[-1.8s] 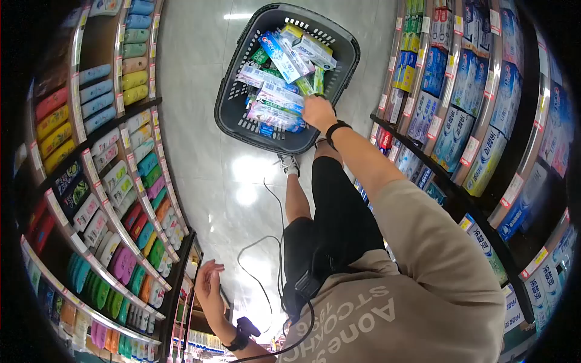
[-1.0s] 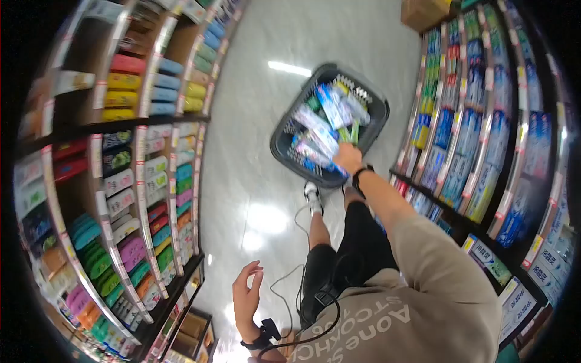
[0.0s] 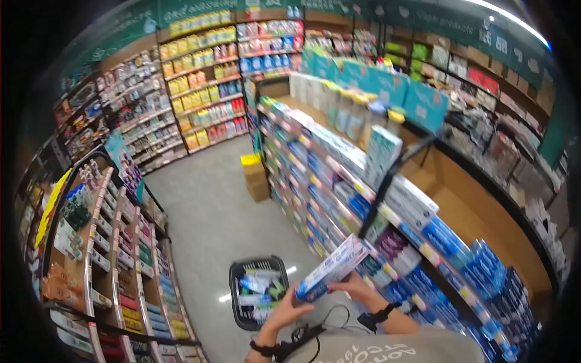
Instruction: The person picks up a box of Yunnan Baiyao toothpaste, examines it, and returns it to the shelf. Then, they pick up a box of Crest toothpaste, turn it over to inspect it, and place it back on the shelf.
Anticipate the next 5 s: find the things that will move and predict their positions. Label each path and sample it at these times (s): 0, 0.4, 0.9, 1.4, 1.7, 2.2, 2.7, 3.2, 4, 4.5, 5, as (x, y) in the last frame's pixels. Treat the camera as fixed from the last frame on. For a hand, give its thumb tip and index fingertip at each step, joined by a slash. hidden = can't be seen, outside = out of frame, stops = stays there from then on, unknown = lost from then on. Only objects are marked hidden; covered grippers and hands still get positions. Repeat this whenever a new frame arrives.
blue and white Crest toothpaste box: (332, 269) (342, 306) (295, 347) (254, 358) (244, 359) outside outside outside (237, 336) (243, 301) (241, 291)
left hand: (312, 308)/(302, 283) (314, 324)/(304, 306) (261, 347)/(259, 329) outside/(215, 327) (206, 355)/(206, 320) outside outside/(192, 335) outside/(190, 332) (218, 345)/(205, 316) (219, 313)/(210, 277) (220, 303)/(210, 272)
right hand: (329, 286)/(328, 272) (384, 301)/(373, 286) (332, 355)/(340, 325) outside/(308, 338) outside/(298, 344) outside/(345, 362) outside outside (261, 354)/(269, 330) (267, 321)/(281, 292) (262, 309)/(275, 281)

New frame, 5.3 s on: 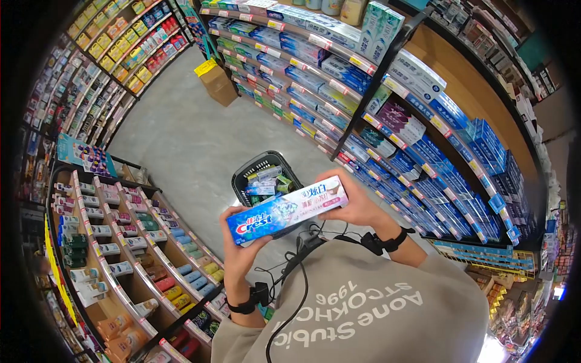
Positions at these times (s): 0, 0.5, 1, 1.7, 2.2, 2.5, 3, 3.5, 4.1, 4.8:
blue and white Crest toothpaste box: (287, 211) (291, 214) (251, 202) (150, 199) (157, 169) (171, 140) (195, 143) stops
blue and pink Crest toothpaste box: hidden hidden hidden (302, 47) (302, 47) (302, 47) (302, 47) (301, 46) (271, 78) (269, 70)
left hand: (270, 237)/(240, 209) (261, 223)/(253, 212) (230, 211)/(221, 203) (138, 204)/(136, 199) (145, 170)/(145, 164) (161, 139)/(161, 135) (187, 138)/(189, 135) (190, 141)/(193, 137) (189, 133)/(190, 131) (188, 135)/(189, 134)
right hand: (320, 220)/(319, 182) (324, 212)/(316, 187) (279, 199)/(271, 184) (202, 170)/(206, 162) (271, 89)/(284, 80) (290, 59)/(298, 47) (303, 54)/(306, 44) (304, 53)/(306, 42) (279, 87)/(279, 76) (275, 79)/(276, 68)

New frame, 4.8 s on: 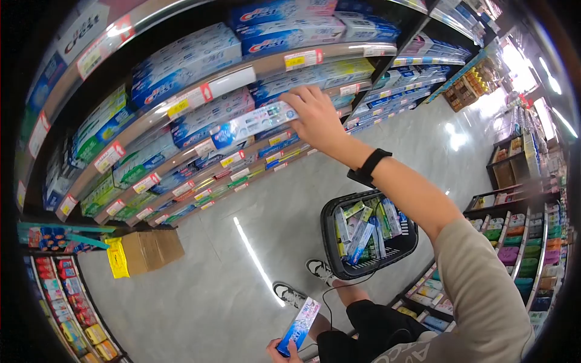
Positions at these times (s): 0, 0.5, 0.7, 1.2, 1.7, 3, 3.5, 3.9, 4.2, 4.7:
blue and white Crest toothpaste box: (299, 327) (289, 328) (289, 330) (288, 328) (292, 325) (308, 316) (314, 310) (308, 309) (312, 306) (315, 306)
blue and pink Crest toothpaste box: (255, 123) (215, 107) (206, 114) (203, 116) (206, 118) (209, 114) stops
blue and pink Crest toothpaste box: (283, 12) (283, 12) (283, 12) (283, 12) (283, 12) (283, 12) (280, 8) (313, 76) (310, 134) (251, 135)
left hand: (290, 343)/(278, 340) (284, 345)/(274, 344) (285, 346)/(274, 344) (283, 344)/(275, 341) (288, 341)/(277, 338) (302, 332)/(292, 329) (307, 327)/(296, 325) (302, 327)/(290, 324) (305, 323)/(293, 321) (307, 324)/(298, 322)
right hand: (296, 120)/(283, 99) (244, 107)/(240, 88) (233, 110)/(228, 88) (230, 115)/(224, 92) (237, 110)/(233, 92) (321, 22)/outside (317, 15)/outside (359, 78)/(356, 56) (350, 131)/(340, 112) (287, 130)/(279, 112)

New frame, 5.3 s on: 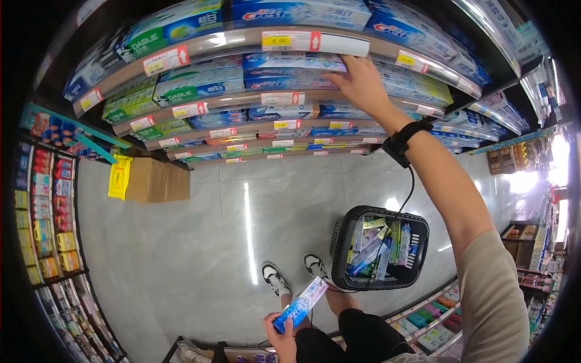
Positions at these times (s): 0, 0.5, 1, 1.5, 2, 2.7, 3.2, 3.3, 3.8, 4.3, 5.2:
blue and white Crest toothpaste box: (300, 305) (297, 303) (293, 303) (258, 330) outside outside (79, 273) (27, 222) hidden hidden hidden
blue and pink Crest toothpaste box: (296, 64) (283, 66) (279, 67) (301, 56) (301, 56) hidden hidden hidden hidden hidden hidden
left hand: (290, 319)/(280, 316) (286, 317)/(275, 313) (283, 316)/(273, 314) (230, 347)/(217, 337) unknown
right hand: (329, 75)/(335, 54) (295, 77)/(306, 47) (289, 80)/(298, 45) (404, 238)/(406, 202) outside outside (114, 235)/(129, 183) (45, 154)/(96, 85) unknown

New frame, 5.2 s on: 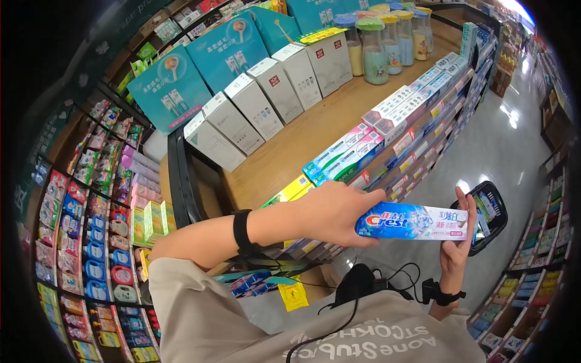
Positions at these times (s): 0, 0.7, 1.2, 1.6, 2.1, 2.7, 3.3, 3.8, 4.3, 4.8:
blue and white Crest toothpaste box: (411, 222) (414, 222) (421, 212) (419, 215) (424, 219) (418, 218) (417, 225) (412, 233) (415, 233) (416, 223)
left hand: (373, 244)/(382, 202) (375, 244)/(381, 204) (388, 224)/(391, 190) (381, 236)/(397, 196) (370, 245)/(391, 187) (358, 212)/(395, 207) (362, 234)/(392, 211) (357, 246)/(386, 228) (359, 246)/(395, 217) (372, 240)/(391, 193)
right hand: (448, 243)/(469, 192) (435, 264)/(477, 200) (446, 235)/(460, 206) (452, 242)/(458, 209) (461, 240)/(464, 207) (463, 233)/(464, 200) (446, 255)/(474, 191) (443, 253)/(467, 201) (449, 255)/(473, 199) (446, 258)/(461, 203)

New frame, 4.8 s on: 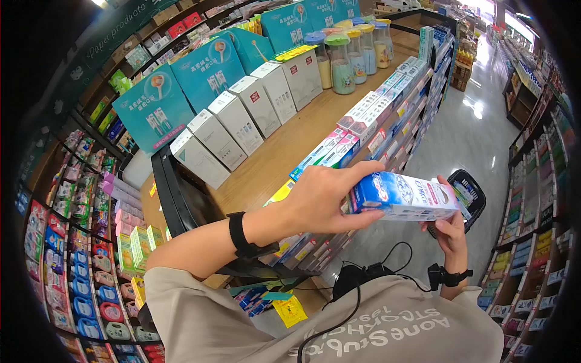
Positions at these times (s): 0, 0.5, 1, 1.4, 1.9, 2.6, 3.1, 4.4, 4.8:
blue and white Crest toothpaste box: (404, 197) (405, 187) (405, 185) (401, 184) (398, 184) (416, 177) (441, 172) (408, 112) (406, 114)
left hand: (370, 214)/(379, 168) (380, 202)/(373, 159) (374, 194)/(370, 168) (372, 183)/(361, 174) (365, 199)/(350, 186) (399, 200)/(383, 180) (437, 182)/(424, 167) (405, 123)/(389, 129) (402, 123)/(388, 127)
right hand: (437, 223)/(438, 179) (449, 210)/(448, 175) (458, 201)/(439, 189) (454, 195)/(433, 195) (449, 189)/(432, 184) (448, 170)/(432, 166) (465, 164)/(456, 166) (421, 105)/(420, 102) (413, 105)/(412, 100)

